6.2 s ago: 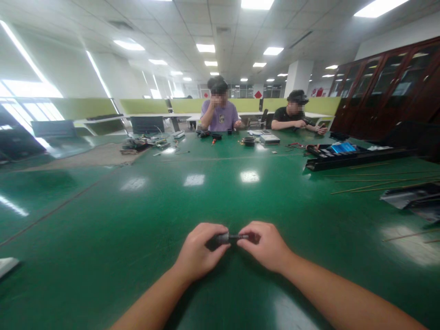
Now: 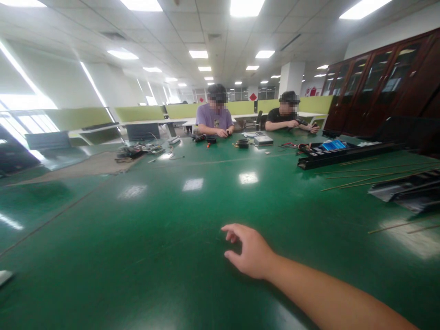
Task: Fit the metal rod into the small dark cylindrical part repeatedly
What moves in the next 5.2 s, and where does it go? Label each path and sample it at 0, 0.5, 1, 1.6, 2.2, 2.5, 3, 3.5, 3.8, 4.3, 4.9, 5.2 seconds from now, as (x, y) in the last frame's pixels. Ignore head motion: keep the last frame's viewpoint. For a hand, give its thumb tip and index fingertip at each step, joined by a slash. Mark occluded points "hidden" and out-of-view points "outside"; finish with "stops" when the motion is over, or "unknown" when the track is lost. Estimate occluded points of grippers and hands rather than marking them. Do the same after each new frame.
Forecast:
metal rod with grey cylindrical body: hidden hidden hidden (215, 235) (219, 241) stops
small dark cylindrical part: hidden hidden hidden (233, 232) (236, 240) stops
right hand: (228, 255)/(222, 232) (229, 256)/(221, 234) (231, 246)/(226, 233) (236, 246)/(229, 230) (232, 248)/(225, 239) (230, 247)/(226, 245) (230, 246)/(227, 245) (230, 247)/(228, 246) (230, 247)/(228, 246) (230, 247)/(229, 245) stops

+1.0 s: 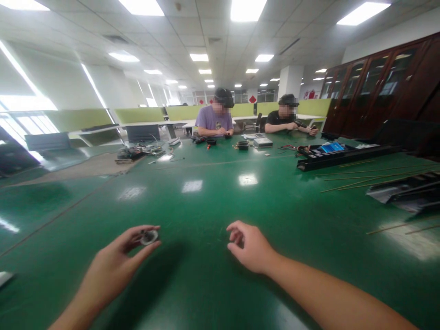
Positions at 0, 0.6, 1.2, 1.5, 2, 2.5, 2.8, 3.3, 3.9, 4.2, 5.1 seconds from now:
metal rod with grey cylindrical body: hidden (215, 236) (220, 242) (220, 243) (221, 243) (220, 243) (220, 243) (220, 243) (219, 242) stops
small dark cylindrical part: hidden (234, 233) (237, 241) (239, 242) (240, 243) (239, 243) (240, 241) (239, 243) (240, 240) stops
right hand: (231, 247)/(227, 234) (237, 247)/(229, 231) (232, 249)/(226, 240) (231, 248)/(227, 246) (231, 247)/(228, 246) (231, 248)/(229, 247) (231, 248)/(229, 247) (231, 248)/(230, 246) (232, 246)/(231, 245) stops

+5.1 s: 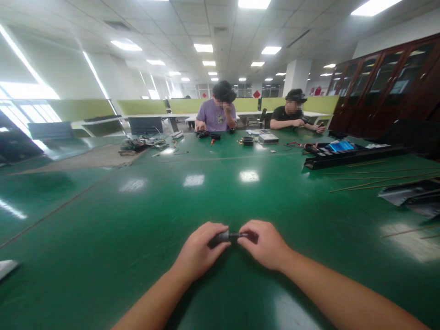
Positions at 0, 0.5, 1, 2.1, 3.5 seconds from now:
metal rod with grey cylindrical body: (224, 237) (223, 235) (223, 234) (222, 233) (199, 213)
left hand: (226, 243)/(229, 231) (225, 242)/(228, 230) (225, 241)/(227, 229) (223, 240)/(226, 227) (201, 213)/(203, 210)

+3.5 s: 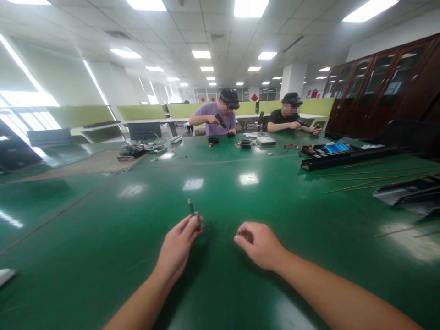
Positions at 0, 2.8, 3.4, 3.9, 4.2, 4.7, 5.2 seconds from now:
metal rod with grey cylindrical body: hidden hidden hidden hidden (222, 228) (222, 234) (226, 238)
right hand: (237, 238)/(238, 240) (237, 246)/(232, 220) (237, 249)/(232, 221) (236, 250)/(231, 221) (238, 245)/(235, 220) (240, 246)/(235, 224) (241, 242)/(234, 233)

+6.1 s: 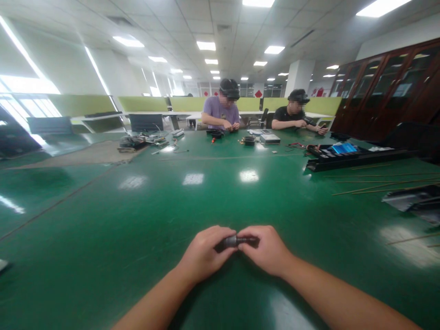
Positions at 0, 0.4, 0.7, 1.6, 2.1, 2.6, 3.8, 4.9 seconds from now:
metal rod with grey cylindrical body: (231, 241) (231, 243) (230, 244) (229, 242) (228, 240) (225, 238) (223, 235) (221, 235)
left hand: (234, 247)/(237, 237) (233, 249)/(236, 239) (233, 250)/(235, 240) (231, 247)/(234, 238) (228, 245)/(232, 235) (228, 244)/(231, 234) (224, 240)/(227, 230) (222, 240)/(226, 229)

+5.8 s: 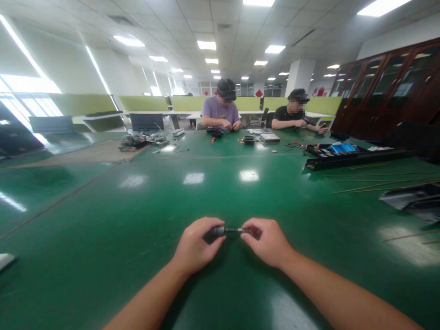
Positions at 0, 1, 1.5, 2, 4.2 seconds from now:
metal rod with grey cylindrical body: (220, 230) (165, 213) hidden hidden hidden
left hand: (221, 236)/(225, 226) (171, 213)/(165, 202) unknown
right hand: (244, 235)/(242, 234) (245, 220)/(245, 220) (240, 227)/(240, 225) (238, 233)/(239, 230) (240, 238)/(236, 219)

